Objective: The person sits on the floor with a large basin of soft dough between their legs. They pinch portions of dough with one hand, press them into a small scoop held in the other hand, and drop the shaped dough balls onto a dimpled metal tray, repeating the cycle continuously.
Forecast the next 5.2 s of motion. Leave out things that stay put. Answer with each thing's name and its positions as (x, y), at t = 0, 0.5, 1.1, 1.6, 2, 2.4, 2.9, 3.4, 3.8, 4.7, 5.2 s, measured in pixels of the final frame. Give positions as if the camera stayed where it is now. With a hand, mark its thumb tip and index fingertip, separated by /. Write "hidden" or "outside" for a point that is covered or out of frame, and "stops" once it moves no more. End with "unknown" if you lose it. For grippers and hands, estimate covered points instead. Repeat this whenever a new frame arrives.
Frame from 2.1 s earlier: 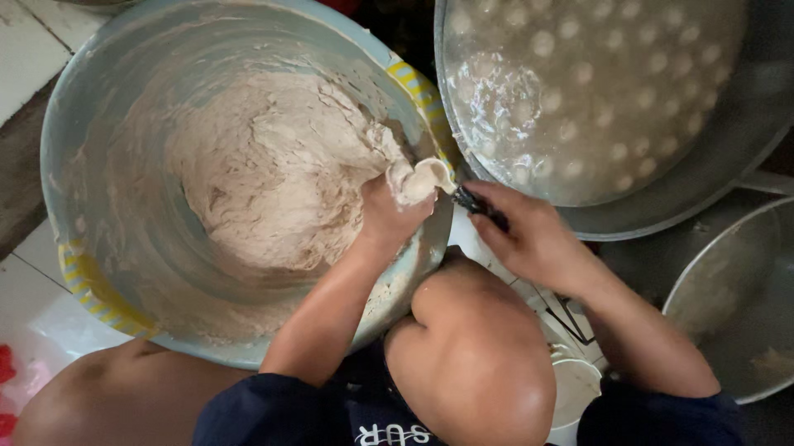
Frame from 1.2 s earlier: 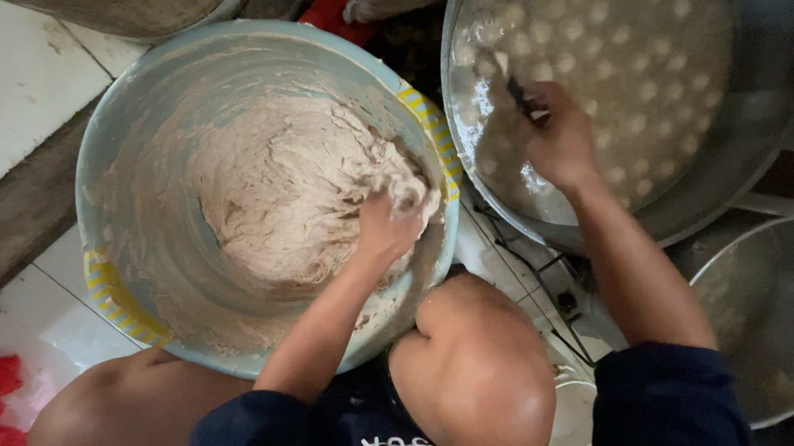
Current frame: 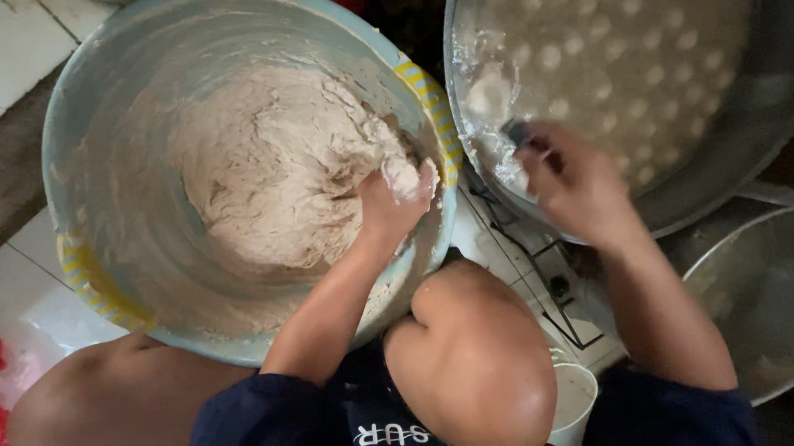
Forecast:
small scoop with black handle: (507, 121) (448, 184) (514, 55) (453, 182) (506, 132) (505, 152) (462, 164) (563, 49) (475, 169) (514, 133) (458, 180)
left hand: (429, 163)/(417, 173) (430, 173)/(414, 165) (419, 172)/(410, 166) (438, 177)/(427, 164) (420, 166)/(400, 156) (431, 167)/(414, 172) (397, 170)/(382, 162) (399, 141)/(377, 134) (440, 173)/(422, 176) (431, 166)/(418, 180) (431, 173)/(415, 161)
right hand: (524, 160)/(522, 133) (474, 209)/(458, 184) (525, 81)/(536, 59) (474, 216)/(468, 182) (518, 164)/(517, 128) (520, 183)/(520, 152) (483, 194)/(471, 168) (561, 79)/(573, 41) (502, 199)/(492, 183) (525, 169)/(527, 139) (481, 208)/(466, 181)

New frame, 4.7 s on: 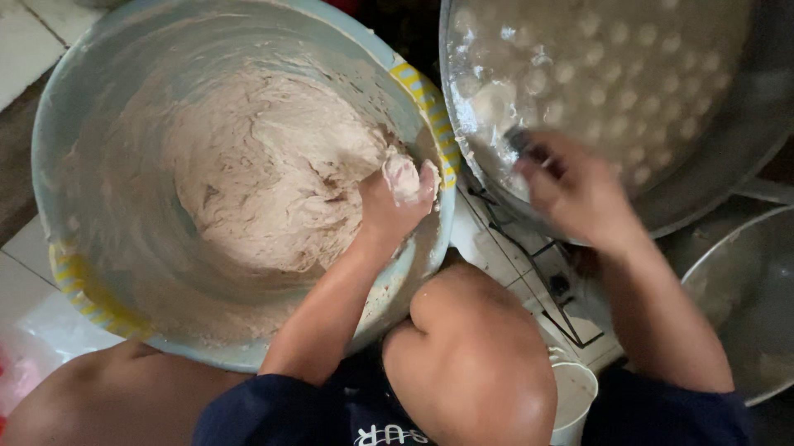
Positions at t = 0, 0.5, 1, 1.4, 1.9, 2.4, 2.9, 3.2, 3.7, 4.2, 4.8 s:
small scoop with black handle: (511, 133) (455, 180) (541, 101) (453, 199) (555, 95) (581, 92) (455, 201) (554, 85) hidden hidden (625, 200)
mass of soft beige dough: (275, 171) (276, 172) (276, 173) (276, 173) (293, 171) (278, 171) (282, 171) (290, 164) (259, 155) (300, 148) (327, 158)
left hand: (427, 167)/(415, 181) (428, 174)/(412, 161) (425, 171)/(416, 180) (438, 189)/(428, 185) (326, 122)/(286, 129) (428, 166)/(415, 172) (435, 190)/(426, 179) (394, 190)/(380, 200) (351, 210)/(340, 210) (314, 189)/(303, 174) (208, 64)/(211, 63)
right hand: (522, 169)/(524, 139) (478, 209)/(463, 182) (545, 141)/(544, 105) (471, 228)/(462, 187) (560, 122)/(554, 92) (587, 132)/(584, 113) (479, 226)/(466, 199) (561, 118)/(559, 84) (346, 231)/(309, 179) outside (610, 228)/(617, 202)

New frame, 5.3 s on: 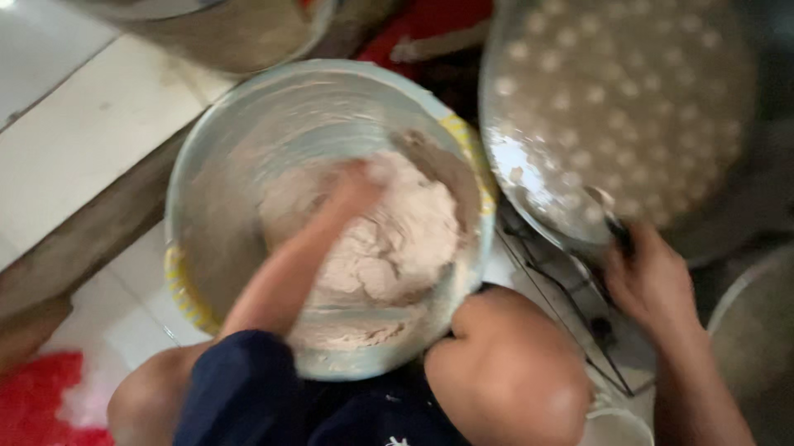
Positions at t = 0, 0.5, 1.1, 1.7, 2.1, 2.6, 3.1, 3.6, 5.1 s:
small scoop with black handle: (610, 219) (602, 196) (541, 226) (539, 225) (556, 219) (494, 250) (579, 190) (503, 236) (545, 213)
mass of soft beige dough: (370, 229) (358, 222) (368, 213) (362, 210) (362, 211) (357, 209) (362, 212) (359, 214) (355, 219)
left hand: (388, 165)/(385, 159) (321, 293)/(310, 284) (474, 232)/(459, 228) (456, 229)/(427, 222) (464, 230)/(451, 226) (463, 238)/(444, 221) (454, 233)/(429, 216) (479, 232)/(463, 230) (397, 252)/(366, 240)
right hand: (613, 250)/(624, 232) (608, 219)/(616, 195) (560, 253)/(556, 232) (557, 259)/(552, 222) (568, 252)/(565, 226) (517, 275)/(499, 251) (589, 217)/(590, 186) (521, 262)/(518, 233) (564, 240)/(552, 220)

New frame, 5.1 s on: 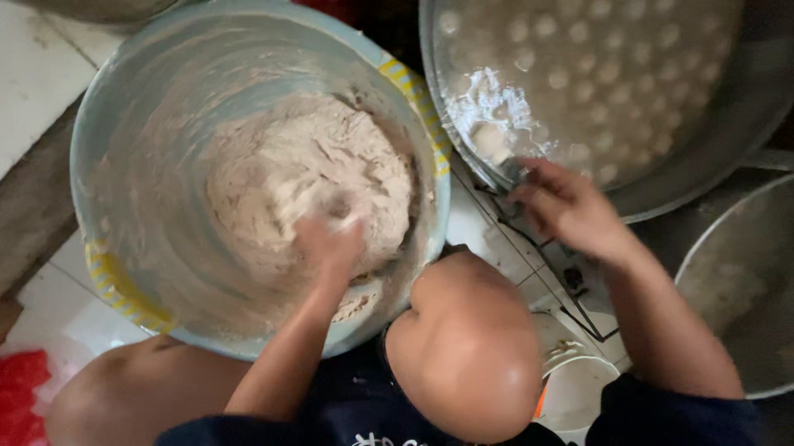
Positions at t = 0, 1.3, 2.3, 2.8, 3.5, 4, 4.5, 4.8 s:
small scoop with black handle: (506, 164) (464, 202) (456, 204) (579, 118) (453, 205) (558, 153) (455, 203) (509, 153)
mass of soft beige dough: (310, 186) (298, 181) (297, 177) (306, 179) (298, 181) (294, 184) (295, 181) (305, 187)
left hand: (360, 218)/(326, 207) (422, 199)/(417, 177) (414, 192)/(398, 168) (411, 181)/(397, 166) (432, 189)/(426, 179) (428, 178)/(419, 185) (440, 196)/(433, 187) (390, 138)/(344, 129)
right hand: (526, 192)/(514, 170) (487, 233)/(472, 202) (480, 228)/(463, 205) (586, 149)/(597, 120) (479, 229)/(465, 206) (562, 184)/(568, 155) (470, 231)/(460, 201) (526, 180)/(516, 156)

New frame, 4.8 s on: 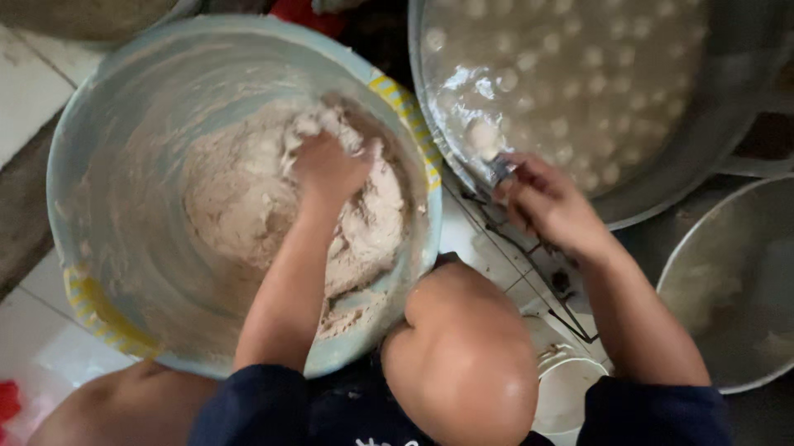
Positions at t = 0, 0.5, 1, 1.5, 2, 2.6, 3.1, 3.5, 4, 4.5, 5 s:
small scoop with black handle: (496, 161) (581, 99) (434, 210) (511, 140) (439, 207) (536, 90) (524, 117) (437, 206) (543, 117) (438, 210) (524, 103)
mass of soft beige dough: (293, 198) (288, 190) (284, 196) (286, 195) (284, 193) (293, 199) (275, 194) (277, 194) (277, 194) (278, 196) (296, 205)
left hand: (377, 148)/(330, 140) (406, 186)/(403, 184) (419, 201)/(413, 197) (412, 187)/(400, 184) (425, 197)/(416, 193) (353, 118)/(327, 123) (420, 183)/(408, 187) (427, 198)/(416, 193) (412, 180)/(404, 182) (429, 198)/(417, 193) (252, 199)/(241, 185)
right hand: (513, 188)/(502, 164) (571, 127)/(581, 103) (455, 235)/(443, 203) (525, 164)/(523, 127) (460, 234)/(449, 203) (535, 118)/(541, 91) (540, 149)/(533, 137) (463, 233)/(452, 209) (547, 146)/(550, 114) (464, 239)/(454, 207) (536, 134)/(532, 105)

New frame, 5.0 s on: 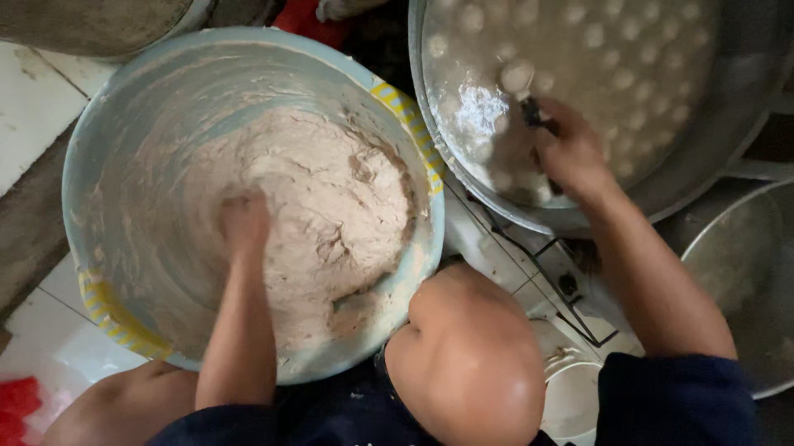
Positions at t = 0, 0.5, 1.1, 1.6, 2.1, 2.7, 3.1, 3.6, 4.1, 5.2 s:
small scoop with black handle: (527, 105) (576, 67) (443, 220) (543, 131) (443, 221) (558, 124) (614, 95) (473, 208) (442, 232) (466, 212)
mass of soft beige dough: (303, 208) (289, 200) (287, 197) (287, 195) (286, 194) (304, 204) (311, 194) (306, 185) (303, 185) (300, 187)
left hand: (260, 202)/(249, 189) (416, 186)/(410, 171) (427, 199)/(415, 198) (416, 192)/(406, 188) (426, 213)/(414, 203) (249, 274)/(248, 265) (367, 276)/(372, 257) (419, 205)/(404, 197) (419, 209)/(405, 195) (434, 211)/(415, 211)
right hand: (540, 136)/(536, 107) (574, 105)/(590, 79) (471, 243)/(455, 215) (544, 167)/(545, 136) (463, 244)/(452, 215) (553, 151)/(569, 121) (612, 133)/(632, 100) (495, 232)/(485, 220) (465, 257)/(443, 228) (495, 238)/(487, 213)

